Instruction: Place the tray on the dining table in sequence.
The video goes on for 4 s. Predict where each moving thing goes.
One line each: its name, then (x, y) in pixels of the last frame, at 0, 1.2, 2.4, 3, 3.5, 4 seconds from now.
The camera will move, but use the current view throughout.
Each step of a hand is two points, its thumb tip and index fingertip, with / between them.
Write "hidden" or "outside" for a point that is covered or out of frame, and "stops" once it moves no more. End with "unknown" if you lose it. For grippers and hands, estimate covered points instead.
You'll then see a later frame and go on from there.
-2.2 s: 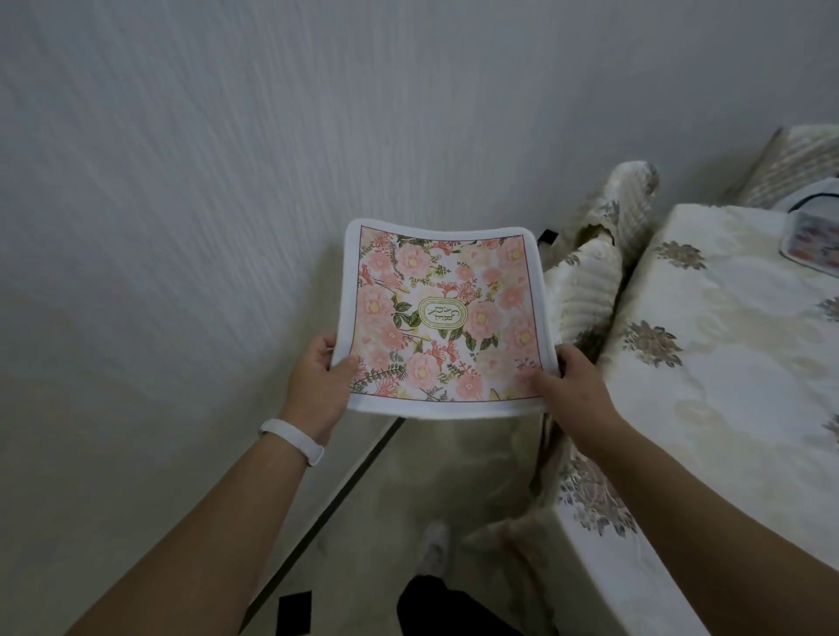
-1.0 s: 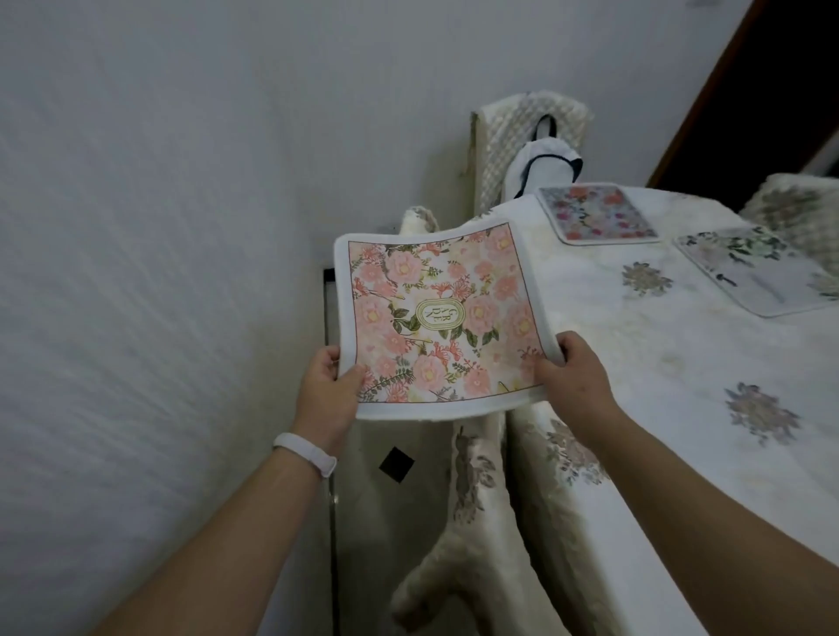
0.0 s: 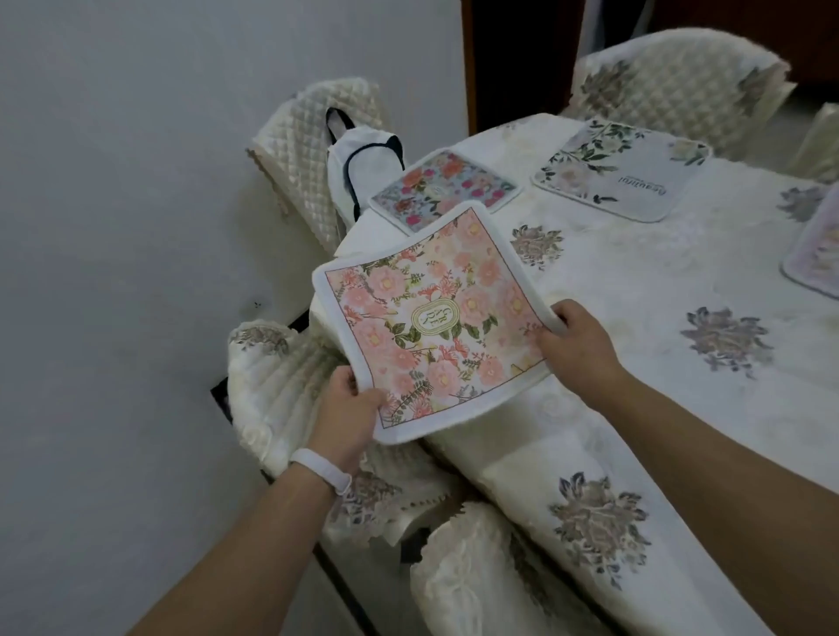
pink floral square tray: (437, 319) (442, 319) (436, 336) stops
left hand: (380, 389)/(373, 370) (402, 389)/(382, 389) (383, 303)/(388, 293) (378, 303)/(386, 290) (426, 337)/(451, 311) (462, 295)/(478, 273)
right hand: (539, 328)/(543, 328) (464, 389)/(490, 376) (476, 401)/(485, 386) (473, 398)/(504, 388) (421, 337)/(456, 316) (460, 304)/(494, 286)

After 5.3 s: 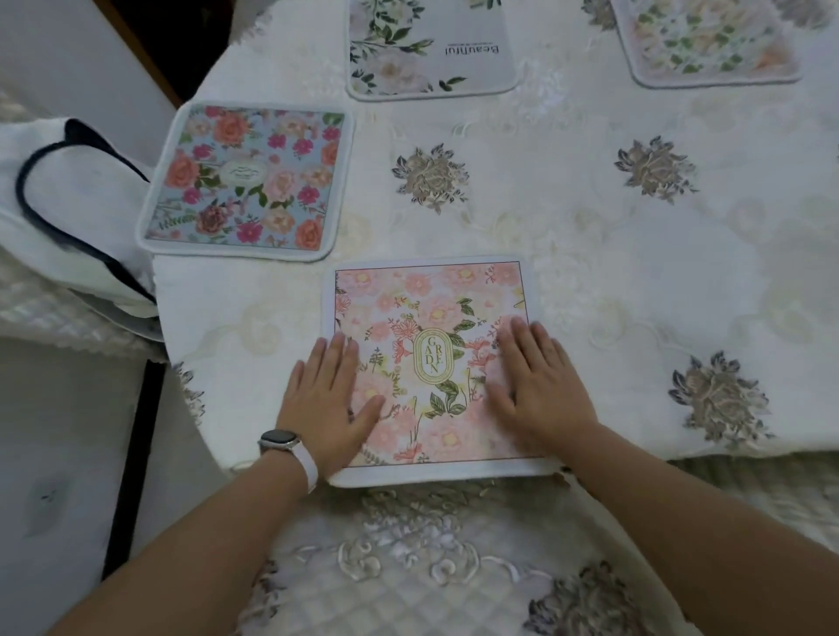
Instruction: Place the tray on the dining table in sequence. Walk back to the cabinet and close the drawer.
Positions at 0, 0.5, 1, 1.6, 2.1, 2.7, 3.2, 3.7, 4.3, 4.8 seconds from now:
left hand: (376, 394)/(349, 340) (380, 379)/(368, 343) (472, 399)/(450, 344) (595, 380)/(577, 321) (753, 355)/(713, 296) outside outside outside outside outside
right hand: (490, 378)/(506, 327) (522, 344)/(522, 318) (622, 352)/(599, 298) (761, 360)/(739, 295) outside outside outside outside outside outside

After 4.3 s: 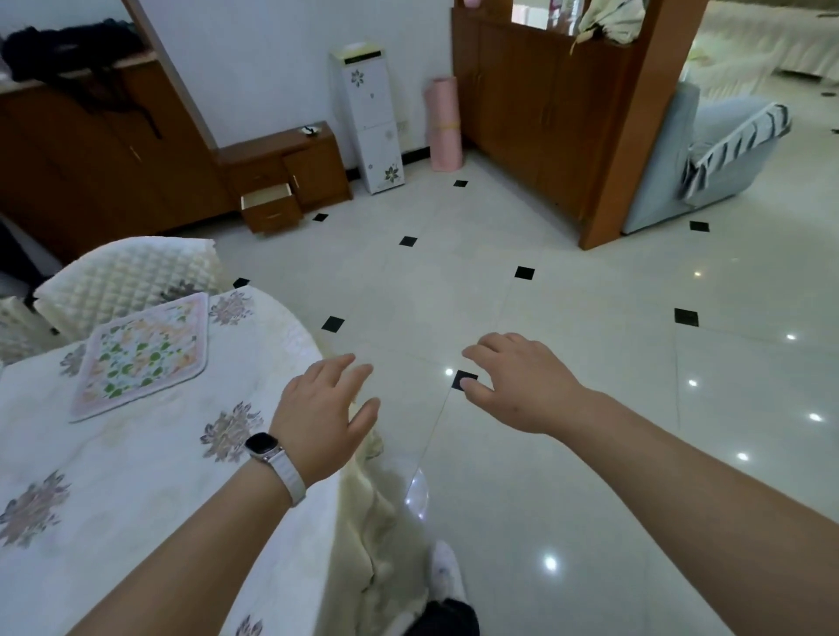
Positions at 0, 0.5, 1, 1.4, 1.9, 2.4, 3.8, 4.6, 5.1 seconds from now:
left hand: (372, 401)/(365, 377) (349, 268)/(347, 266) (330, 203)/(326, 204) (341, 152)/(333, 158) (308, 139)/(300, 146) (244, 120)/(240, 127) (189, 119)/(187, 120) (207, 140)/(209, 139) (241, 187)/(240, 186)
right hand: (465, 376)/(464, 349) (408, 251)/(410, 240) (390, 181)/(393, 176) (392, 144)/(392, 143) (354, 126)/(351, 125) (285, 109)/(284, 109) (222, 108)/(227, 112) (229, 127)/(236, 129) (268, 182)/(271, 179)

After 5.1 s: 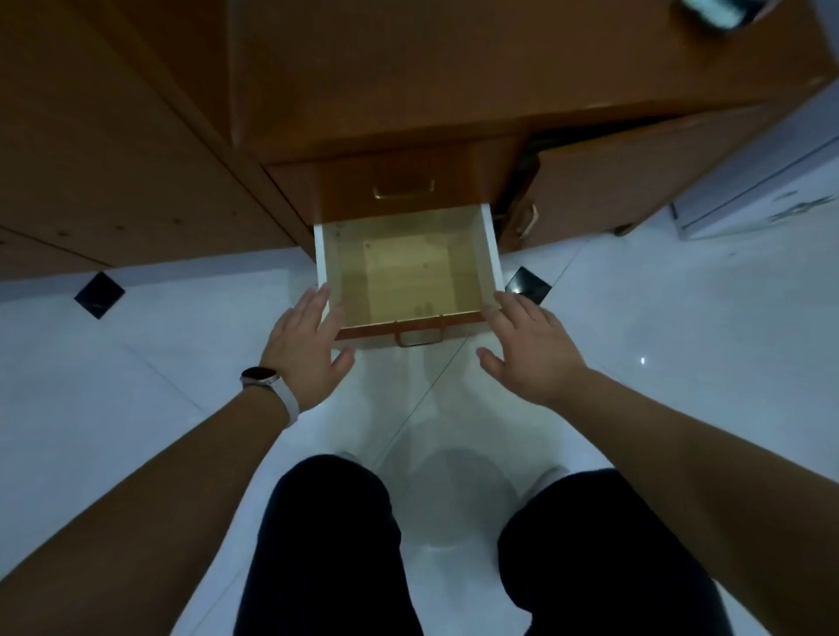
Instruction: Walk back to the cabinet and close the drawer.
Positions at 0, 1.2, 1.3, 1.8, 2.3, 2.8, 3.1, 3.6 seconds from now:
wooden drawer with brass handle: (412, 295) (410, 273) (409, 265) (408, 254) (409, 242) (407, 234) stops
left hand: (350, 349)/(338, 308) (377, 295)/(358, 263) (376, 286)/(353, 254) (371, 304)/(360, 266) (371, 281)/(361, 245) (373, 267)/(347, 233) stops
right hand: (481, 351)/(488, 312) (445, 292)/(452, 256) (443, 283)/(451, 244) (465, 295)/(459, 260) (454, 282)/(455, 247) (441, 267)/(452, 227) (435, 266)/(448, 226) (434, 265)/(447, 225)

